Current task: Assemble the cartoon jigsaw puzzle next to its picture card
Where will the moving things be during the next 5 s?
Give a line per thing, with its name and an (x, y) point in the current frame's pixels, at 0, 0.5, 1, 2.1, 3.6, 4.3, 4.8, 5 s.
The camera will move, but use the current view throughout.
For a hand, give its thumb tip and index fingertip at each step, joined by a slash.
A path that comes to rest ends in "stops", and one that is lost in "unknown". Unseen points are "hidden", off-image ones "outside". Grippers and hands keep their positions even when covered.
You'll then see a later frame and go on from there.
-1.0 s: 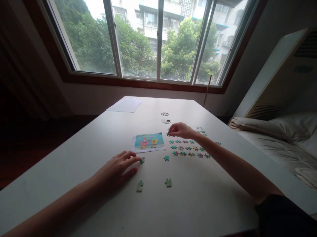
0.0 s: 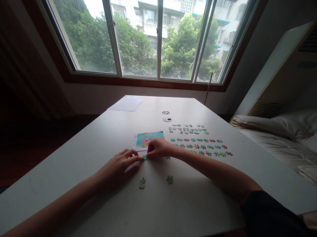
green-blue jigsaw edge piece: (203, 126) (203, 126) (203, 126) (203, 126) (190, 122) (154, 150) (150, 156) (152, 157)
left hand: (138, 165)/(145, 160) (137, 166)/(144, 159) (138, 166)/(147, 160) (137, 163)/(143, 157) (139, 162)/(144, 156) (154, 153)/(151, 157) stops
right hand: (149, 156)/(148, 157) (158, 156)/(156, 158) (155, 163)/(151, 159) (203, 125)/(200, 123) (191, 123)/(189, 121) (155, 153)/(157, 148) (154, 160)/(152, 153) (155, 161)/(152, 155)

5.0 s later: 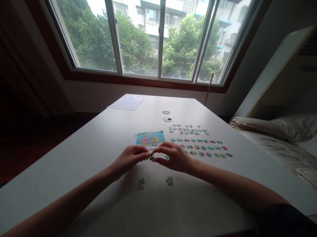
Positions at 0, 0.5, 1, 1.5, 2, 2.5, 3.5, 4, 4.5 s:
left hand: (152, 153)/(150, 159) (139, 156)/(141, 155) (139, 158)/(141, 158) (139, 158)/(140, 158) (139, 157)/(141, 158) (141, 158)/(142, 158) (147, 163)/(152, 161) (136, 154)/(139, 154) (139, 158)/(143, 157)
right hand: (155, 161)/(152, 155) (154, 158)/(155, 154) (151, 159)/(153, 156) (152, 159)/(151, 156) (153, 158)/(151, 157) (156, 155)/(153, 155) (166, 146)/(162, 146) (209, 136)/(213, 135) (207, 137)/(209, 135)

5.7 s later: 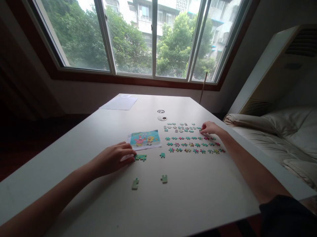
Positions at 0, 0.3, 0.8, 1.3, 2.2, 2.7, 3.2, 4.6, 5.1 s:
green jigsaw edge piece: (201, 131) (196, 129) (160, 147) (146, 160) (143, 152) (151, 140) (150, 142) (145, 157) (144, 157)
left hand: (133, 158)/(137, 157) (131, 158)/(135, 158) (137, 155)/(138, 156) (144, 156)/(142, 159) (142, 151)/(141, 156) (134, 150)/(134, 150) (131, 152)/(131, 152) (131, 158)/(142, 159) (131, 158)/(143, 159)
right hand: (201, 134)/(202, 131) (196, 131)/(197, 130) (161, 151)/(158, 148) (146, 167)/(142, 152) (148, 153)/(148, 153) (156, 142)/(155, 143) (154, 144)/(154, 144) (149, 156)/(148, 155) (149, 156)/(148, 159)

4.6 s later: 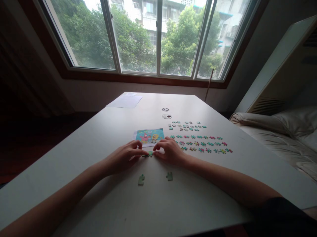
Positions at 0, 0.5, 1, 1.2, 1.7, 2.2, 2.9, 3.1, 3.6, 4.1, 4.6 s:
left hand: (137, 154)/(148, 155) (137, 154)/(148, 156) (137, 154)/(148, 155) (138, 154)/(147, 156) (138, 154)/(147, 155) (138, 154)/(148, 155) (138, 152)/(145, 152) (138, 152)/(144, 152) (138, 152)/(143, 153) (137, 152)/(143, 153) (135, 148)/(140, 149)
right hand: (155, 153)/(154, 152) (155, 153)/(154, 156) (155, 154)/(153, 156) (155, 154)/(153, 156) (155, 154)/(153, 155) (155, 153)/(153, 155) (180, 123)/(178, 124) (198, 121)/(197, 121) (201, 127)/(199, 125) stops

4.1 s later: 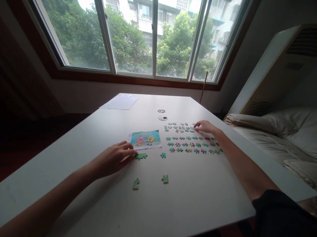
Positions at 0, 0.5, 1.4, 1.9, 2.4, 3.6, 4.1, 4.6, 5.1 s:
teal jigsaw edge piece: (196, 128) (195, 128) (144, 150) (143, 149) (143, 154) (149, 153) (149, 156) stops
left hand: (132, 156)/(138, 157) (129, 152)/(135, 152) (143, 153)/(142, 156) (142, 150)/(141, 154) (143, 153)/(141, 157) (131, 158)/(132, 156) stops
right hand: (195, 129)/(194, 128) (195, 130)/(194, 128) (146, 152)/(148, 149) (146, 154)/(148, 151) (147, 158)/(142, 152) (151, 155)/(151, 150) (150, 159)/(151, 154) (149, 157)/(149, 155) (156, 149)/(155, 149)

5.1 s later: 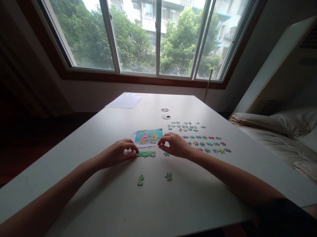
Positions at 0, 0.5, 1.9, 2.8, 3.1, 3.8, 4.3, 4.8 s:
teal jigsaw piece: (186, 123) (186, 123) (186, 123) (186, 123) (183, 124) (173, 127) (157, 153) (154, 148)
left hand: (137, 154)/(138, 154) (136, 155)/(138, 154) (143, 157)/(153, 156) (134, 148)/(138, 149) (134, 149)/(138, 149) (140, 150)/(142, 152) (155, 156)/(154, 158) (153, 150)/(152, 154)
right hand: (160, 147)/(158, 147) (170, 154)/(168, 155) (171, 148)/(171, 149) (185, 123)/(186, 121) unknown

